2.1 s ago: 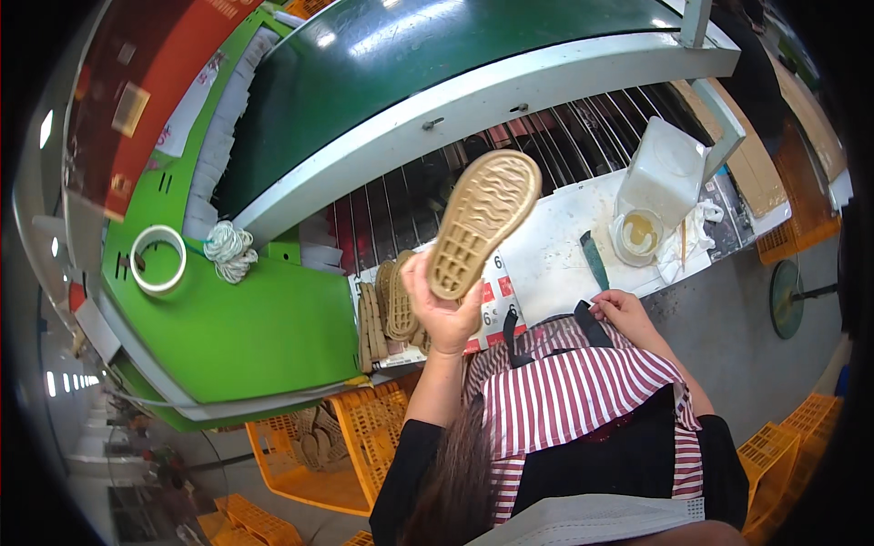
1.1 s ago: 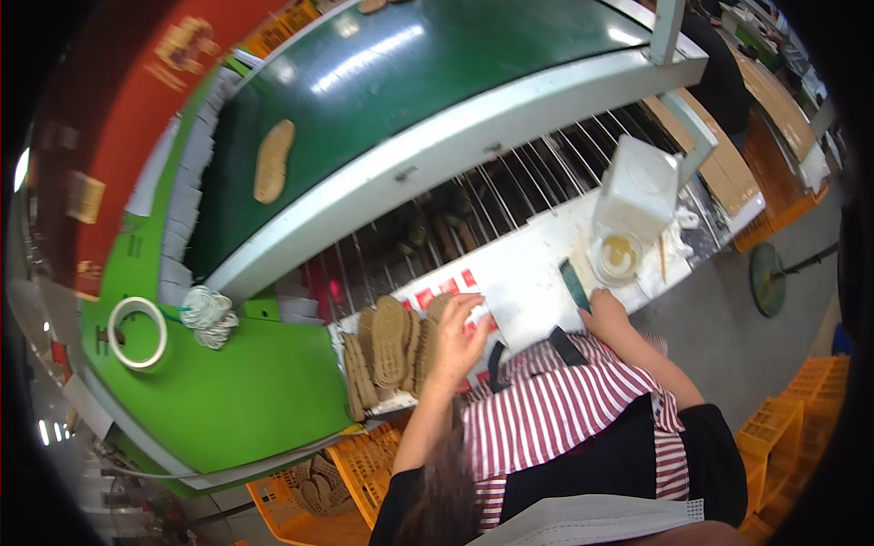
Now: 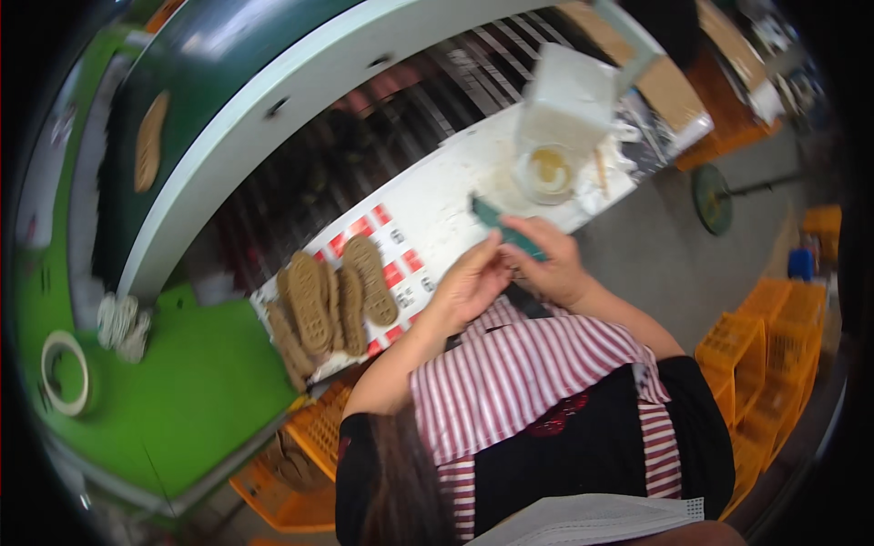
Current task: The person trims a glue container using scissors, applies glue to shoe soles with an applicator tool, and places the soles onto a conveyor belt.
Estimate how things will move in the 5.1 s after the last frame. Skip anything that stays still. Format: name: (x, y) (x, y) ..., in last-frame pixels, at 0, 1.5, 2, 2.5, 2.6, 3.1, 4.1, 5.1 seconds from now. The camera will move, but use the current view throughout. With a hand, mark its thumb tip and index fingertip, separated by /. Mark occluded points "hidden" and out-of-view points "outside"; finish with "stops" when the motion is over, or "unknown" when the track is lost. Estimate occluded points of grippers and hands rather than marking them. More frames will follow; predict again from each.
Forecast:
green glue brush: (507, 228) (578, 179) (561, 180) (562, 181) (565, 183) (572, 181) (556, 206) (480, 273)
tan rubber shoe sole: hidden (362, 256) (384, 250) (389, 246) (392, 239) (408, 235) (427, 231) (457, 222)
left hand: (492, 237)/(508, 231) (357, 273)/(371, 253) (365, 273)/(387, 243) (416, 270)/(397, 220) (420, 262)/(399, 211) (454, 263)/(403, 189) (490, 232)/(397, 181) (500, 223)/(433, 182)
right hand: (511, 248)/(510, 217) (573, 187)/(579, 174) (554, 185)/(562, 180) (553, 185)/(563, 181) (554, 184)/(566, 181) (569, 180)/(578, 176) (568, 222)/(578, 200) (482, 292)/(486, 269)

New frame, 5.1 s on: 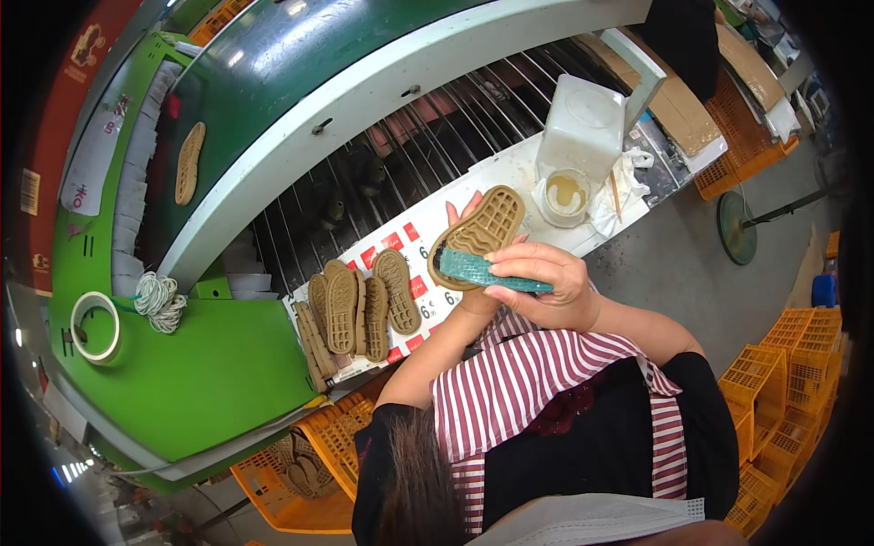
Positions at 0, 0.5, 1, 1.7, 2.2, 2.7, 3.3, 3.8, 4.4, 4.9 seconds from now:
green glue brush: (492, 273) (509, 242) (548, 225) (533, 247) (528, 226) (541, 196) (626, 200) (615, 198) (576, 198) (587, 196)
tan rubber shoe sole: (477, 238) (499, 257) (504, 250) (495, 242) (500, 264) (494, 245) (346, 160) (258, 95) stops
left hand: (514, 237)/(456, 200) (545, 293)/(532, 237) (515, 290)/(522, 230) (438, 215)/(507, 209) (447, 230)/(528, 242) (437, 228)/(510, 227) (281, 157)/(357, 116) (235, 151)/(266, 158) (348, 305)/(330, 295) (343, 317)/(337, 314)
right hand: (494, 293)/(497, 271) (520, 244)/(510, 226) (560, 222)/(547, 210) (548, 235)/(531, 224) (535, 211)/(523, 206) (553, 208)/(540, 193) (645, 211)/(640, 196) (631, 209)/(626, 194) (593, 201)/(586, 185) (587, 203)/(590, 187)

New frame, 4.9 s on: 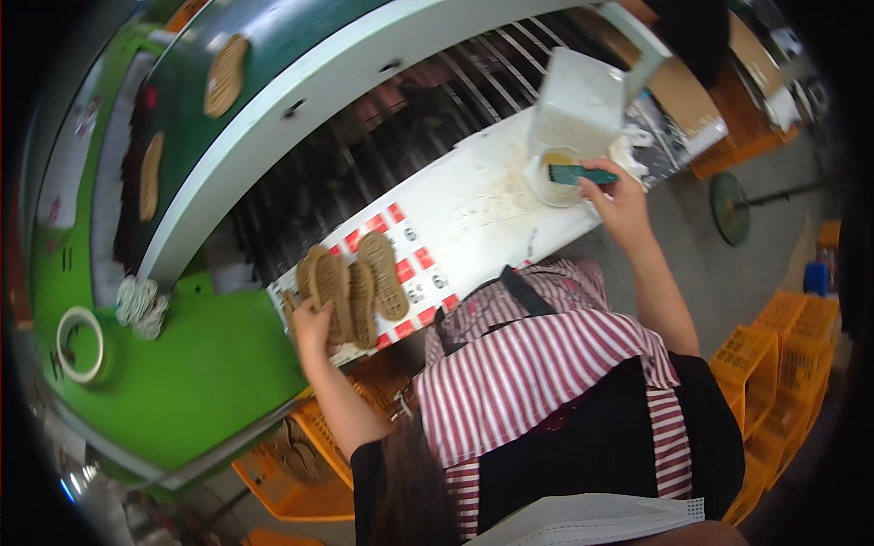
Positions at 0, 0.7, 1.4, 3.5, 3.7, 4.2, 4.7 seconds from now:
green glue brush: (582, 175) (568, 179) (568, 179) (497, 244) (506, 224) (544, 215) (516, 234)
tan rubber shoe sole: (332, 293) (391, 237) (429, 242) (480, 248) (508, 254) (466, 227) (493, 241)
left hand: (328, 303)/(322, 300) (373, 256)/(387, 220) (464, 261)/(431, 211) (531, 263)/(524, 217) (531, 294)/(528, 230) (459, 248)/(484, 200) (463, 219)/(513, 214)
right hand: (581, 182)/(584, 166) (563, 185)/(570, 174) (564, 179)/(575, 176) (506, 253)/(495, 231) (515, 219)/(500, 209) (558, 203)/(543, 195) (524, 228)/(508, 225)

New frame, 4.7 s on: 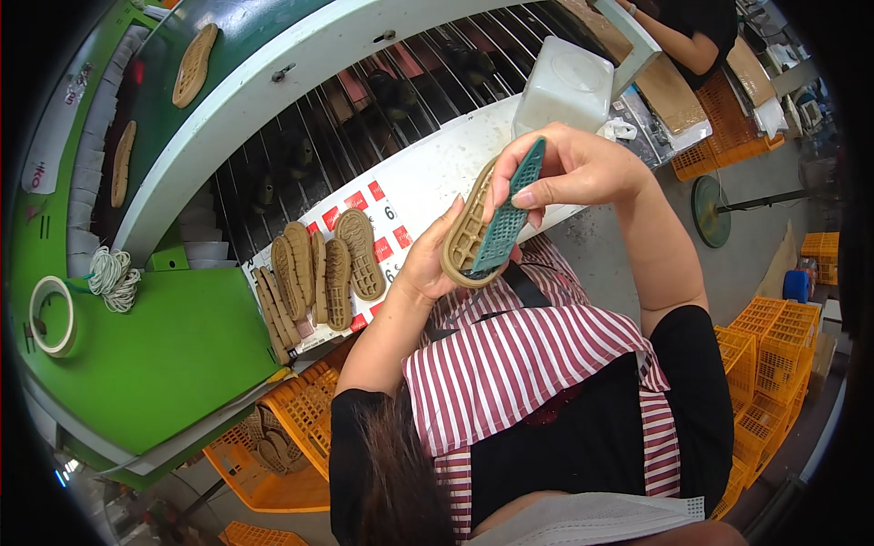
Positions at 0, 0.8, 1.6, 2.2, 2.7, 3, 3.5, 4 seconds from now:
green glue brush: (509, 209) (519, 168) (603, 185) (589, 183) (556, 175) (574, 162) (553, 167) (549, 167)
tan rubber shoe sole: (481, 221) (476, 202) (395, 120) (241, 13) stops
tan rubber shoe sole: (299, 262) (299, 262) (299, 262) (299, 262) (299, 260) (294, 264) (337, 240) (363, 237)
left hand: (451, 196)/(502, 195) (437, 194)/(482, 188) (345, 147)/(402, 108) (197, 121)/(232, 90) (329, 291)/(316, 281) (303, 290)/(298, 288) (304, 254)/(357, 220) (330, 241)/(398, 216)
right hand: (518, 202)/(501, 199) (531, 180)/(517, 163) (612, 198)/(608, 178) (603, 190)/(598, 172) (575, 180)/(568, 162) (580, 167)/(580, 151) (548, 172)/(556, 163) (543, 169)/(553, 168)

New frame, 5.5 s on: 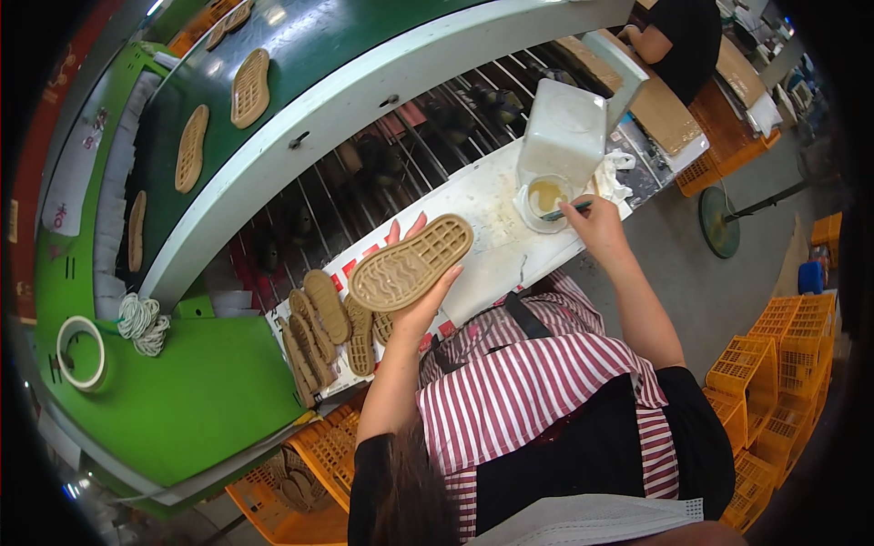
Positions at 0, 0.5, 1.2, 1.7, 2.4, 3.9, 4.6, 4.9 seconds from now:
green glue brush: (565, 212) (554, 224) (581, 214) (592, 224) (569, 206) (559, 203) stops
tan rubber shoe sole: (411, 263) (435, 257) (434, 245) (323, 28) (318, 17) stops
tan rubber shoe sole: (326, 306) (326, 306) (326, 306) (321, 298) (315, 289) (350, 312) (401, 270) (402, 269)
left hand: (458, 268)/(400, 220) (488, 256)/(417, 206) (403, 252)/(441, 240) (272, 41)/(349, 17) (346, 295)/(329, 285) (349, 327)/(337, 306) (362, 274)/(413, 250) (366, 279)/(409, 254)
right hand: (564, 207)/(574, 209) (562, 233)/(569, 215) (581, 217)/(584, 209) (588, 226)/(592, 219) (578, 209)/(581, 202) (555, 208)/(562, 199) stops

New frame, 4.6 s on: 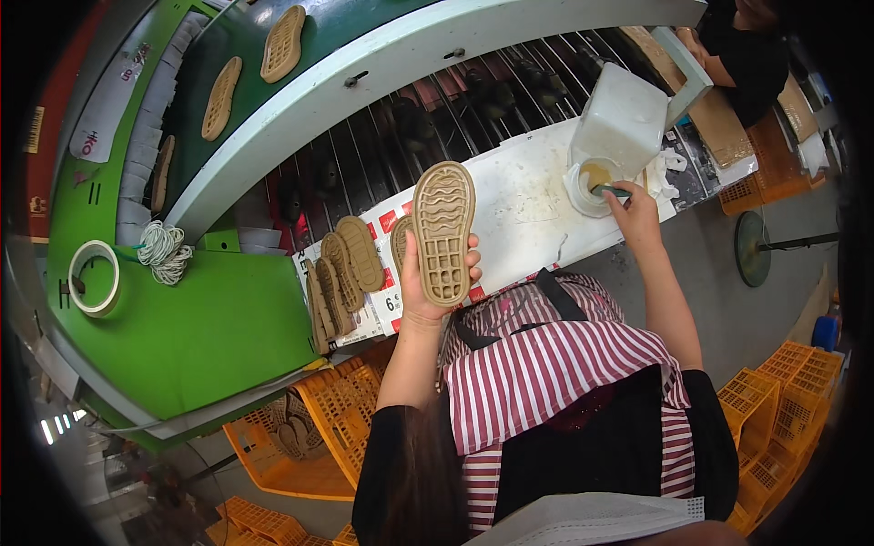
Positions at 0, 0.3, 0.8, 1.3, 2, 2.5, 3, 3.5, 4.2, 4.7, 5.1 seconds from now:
tan rubber shoe sole: (444, 232) (444, 231) (462, 229) (483, 122) outside stops
left hand: (403, 231)/(459, 213) (405, 237)/(453, 217) (435, 237)/(463, 225) (455, 131)/(485, 110) outside (481, 230)/(487, 210) (467, 233)/(476, 213) (445, 233)/(454, 212) (441, 236)/(450, 213) (454, 241)/(459, 219) (458, 240)/(469, 220)
right hand: (607, 194)/(616, 186) (608, 197)/(616, 190) (612, 203)/(613, 198) (608, 218)/(612, 202) (628, 270)/(635, 261) (592, 359)/(597, 360) (567, 345)/(567, 345) (529, 392)/(529, 394) (526, 394)/(526, 396) (561, 377)/(561, 380) (567, 319)/(570, 313)

